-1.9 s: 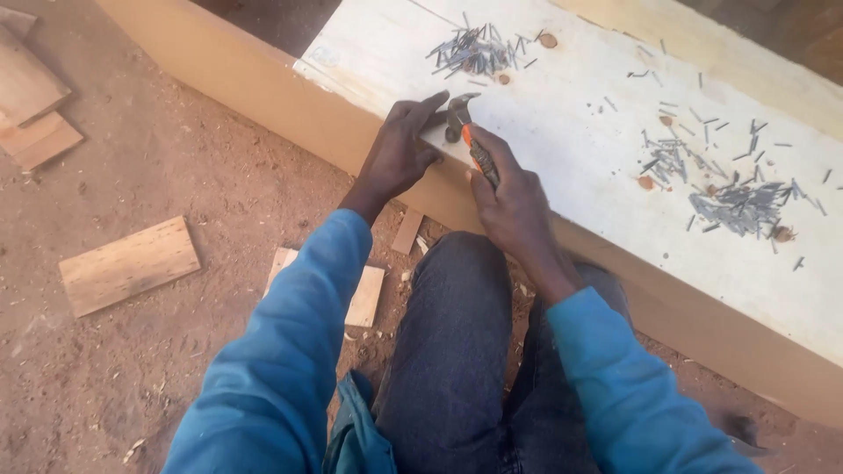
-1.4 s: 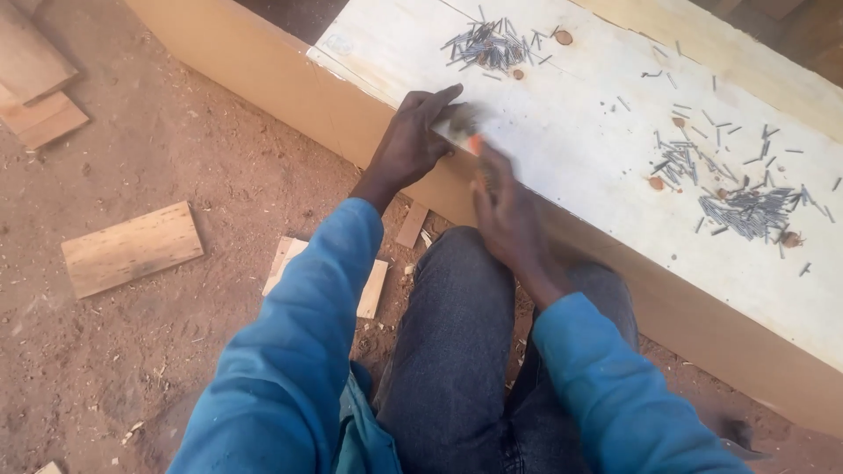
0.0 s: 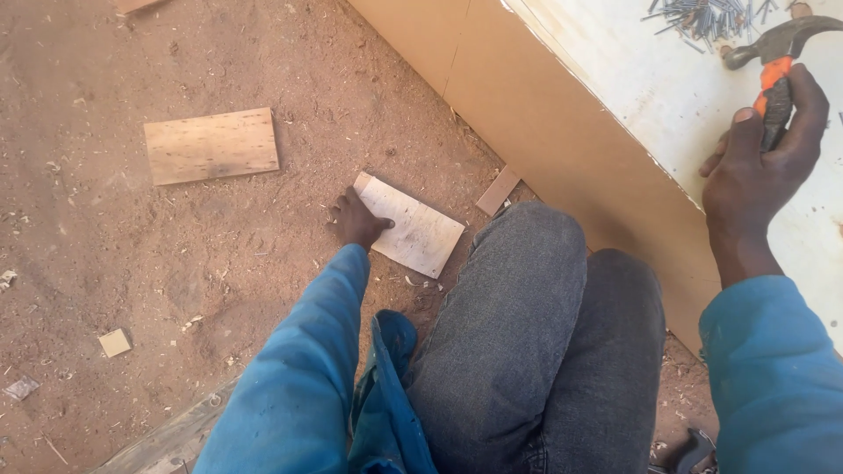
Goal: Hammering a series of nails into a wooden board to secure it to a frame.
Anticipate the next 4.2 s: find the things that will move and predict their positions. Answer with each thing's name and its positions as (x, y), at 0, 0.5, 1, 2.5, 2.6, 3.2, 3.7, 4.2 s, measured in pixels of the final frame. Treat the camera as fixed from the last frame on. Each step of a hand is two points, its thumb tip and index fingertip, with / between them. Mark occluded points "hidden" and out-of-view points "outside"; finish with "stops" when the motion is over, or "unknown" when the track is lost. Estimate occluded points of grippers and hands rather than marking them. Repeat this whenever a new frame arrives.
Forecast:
claw hammer with orange and black handle: (776, 79) (767, 83) (756, 122) (662, 191) (670, 178) (682, 179) (699, 172) (713, 165)
small steel nail: hidden hidden hidden hidden hidden (607, 72) (623, 73) (647, 79)
left hand: (391, 225)/(353, 192) (384, 223)/(354, 191) (372, 197)/(345, 172) (606, 60)/(621, 50) (605, 58)/(619, 47) (604, 74)/(607, 65) (616, 77)/(625, 65) (653, 73)/(637, 74)
right hand: (757, 116)/(796, 67) (743, 120)/(785, 73) (736, 147)/(773, 114) (657, 194)/(665, 184) (666, 181)/(673, 172) (678, 192)/(700, 181) (690, 188)/(723, 174) (717, 182)/(724, 175)

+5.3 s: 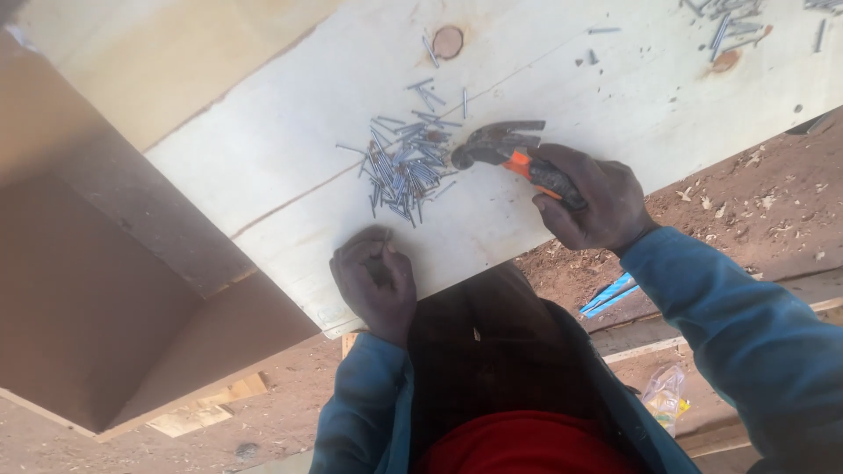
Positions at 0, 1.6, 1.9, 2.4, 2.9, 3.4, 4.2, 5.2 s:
claw hammer with orange and black handle: (523, 163) hidden hidden hidden hidden (507, 204) outside outside
small steel nail: (386, 245) hidden hidden (434, 341) (315, 417) (360, 369) (360, 346) (354, 350)
left hand: (385, 241)/(386, 247) (543, 313)/(530, 306) (512, 299)/(512, 301) (431, 345)/(445, 333) (321, 426)/(324, 409) (358, 372)/(363, 369) (357, 347)/(364, 348) (335, 353)/(361, 343)
right hand: (544, 198)/(541, 153) (626, 273)/(632, 274) (682, 295)/(686, 295) unknown

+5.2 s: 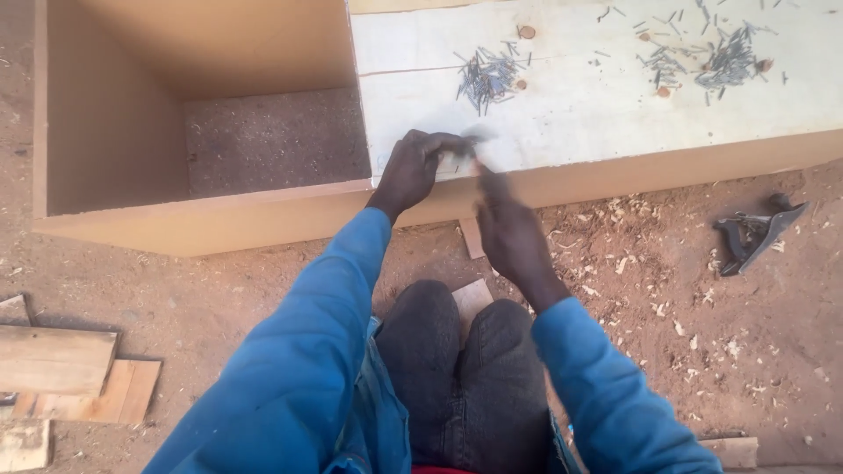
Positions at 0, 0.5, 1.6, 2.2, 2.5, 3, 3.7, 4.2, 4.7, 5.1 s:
claw hammer with orange and black handle: (481, 169) (482, 147) (480, 199) (567, 287) (588, 161) (552, 20) (527, 25) outside outside (561, 21)
left hand: (444, 156)/(465, 154) (436, 150)/(461, 143) (431, 151)/(453, 144) (450, 294)/(456, 286) (486, 192)/(492, 177) (461, 65)/(452, 47) (401, 41)/(408, 46) (412, 80)/(411, 84) (496, 62)/(488, 59) (512, 23)/(504, 30)
right hand: (487, 201)/(495, 161) (478, 193)/(484, 147) (478, 222)/(487, 190) (557, 304)/(555, 303) (571, 175)/(575, 183) (545, 40)/(550, 49) (524, 41)/(523, 41) (555, 8)/(558, 6) (563, 7)/(565, 9) (560, 37)/(563, 35)

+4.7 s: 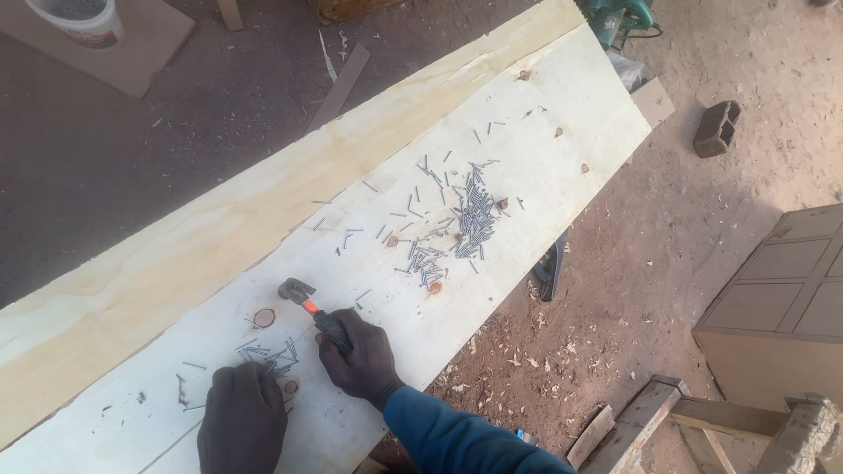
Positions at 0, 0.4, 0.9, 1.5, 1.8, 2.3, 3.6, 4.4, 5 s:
claw hammer with orange and black handle: (311, 309) (326, 314) (338, 312) (340, 326) (341, 341) (335, 344) outside (47, 361) (6, 360)
small steel nail: hidden hidden (273, 393) (210, 366) (179, 353) (15, 342) (46, 336) hidden hidden
left hand: (270, 384)/(258, 375) (268, 392)/(261, 396) (264, 394)/(268, 385) (276, 351)/(275, 357) (160, 357)/(157, 337) (15, 351)/(23, 341) (31, 348)/(51, 338) (78, 350)/(21, 333) (90, 355)/(35, 339)
right hand: (322, 335)/(325, 328) (334, 341)/(336, 330) (341, 334)/(350, 328) (344, 353)/(351, 348) (345, 367)/(350, 362) (339, 371)/(345, 366) (12, 397)/outside (58, 401)/(59, 355) (60, 401)/(19, 360)

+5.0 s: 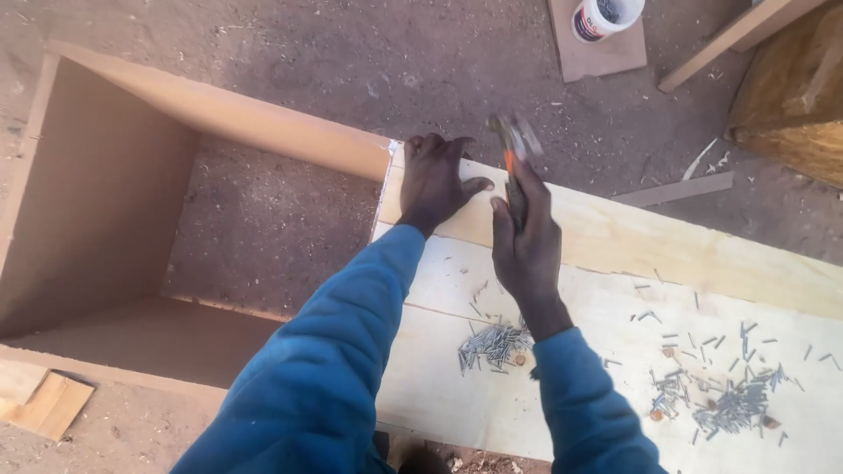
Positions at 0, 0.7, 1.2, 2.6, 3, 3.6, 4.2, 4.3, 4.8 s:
claw hammer with orange and black handle: (511, 163) (645, 268) (652, 255) (655, 266) (657, 267) (605, 202) (652, 200) (593, 200) (628, 197)
small steel nail: hidden hidden (516, 274) (566, 176) (564, 179) (566, 180) hidden hidden hidden
left hand: (486, 184)/(474, 146) (499, 182)/(482, 152) (516, 273)/(517, 271) (563, 172)/(567, 179) (559, 176)/(559, 185) (560, 177)/(561, 187) (574, 205)/(565, 165) (574, 204)/(563, 163) (574, 200)/(565, 157)
right hand: (498, 209)/(517, 170) (626, 285)/(637, 272) (635, 275)/(647, 261) (640, 283)/(650, 271) (639, 283)/(654, 270) (597, 241)/(624, 206) (618, 235)/(660, 212) (594, 235)/(619, 208) (593, 228)/(623, 211)

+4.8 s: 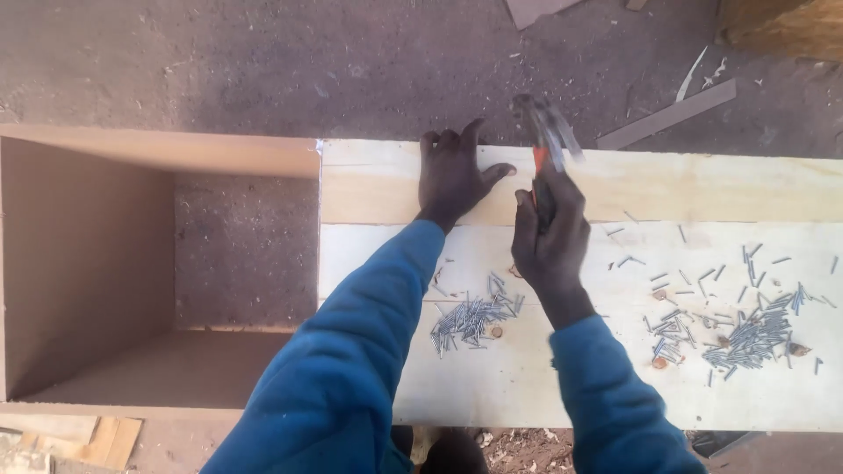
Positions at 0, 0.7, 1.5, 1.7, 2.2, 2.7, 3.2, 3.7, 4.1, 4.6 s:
claw hammer with orange and black handle: (541, 161) (602, 210) (629, 250) (625, 250) (631, 246) (626, 246) (631, 234) (616, 167) (600, 169) (633, 141)
small steel nail: hidden hidden hidden hidden (540, 166) (566, 139) (565, 143) (563, 146) (568, 147) hidden
left hand: (504, 171)/(485, 129) (501, 159)/(483, 119) (496, 274)/(486, 275) (502, 273)/(496, 276) (536, 165)/(543, 155) (561, 136)/(567, 140) (562, 141)/(562, 149) (559, 143)/(563, 150) (563, 145)/(561, 157) (578, 166)/(566, 134)
right hand: (515, 202)/(539, 177) (583, 239)/(605, 212) (611, 273)/(629, 255) (609, 272)/(625, 254) (616, 268)/(632, 251) (610, 269)/(628, 251) (614, 260)/(637, 236) (600, 205)/(630, 164) (594, 206)/(622, 177) (607, 189)/(638, 150)

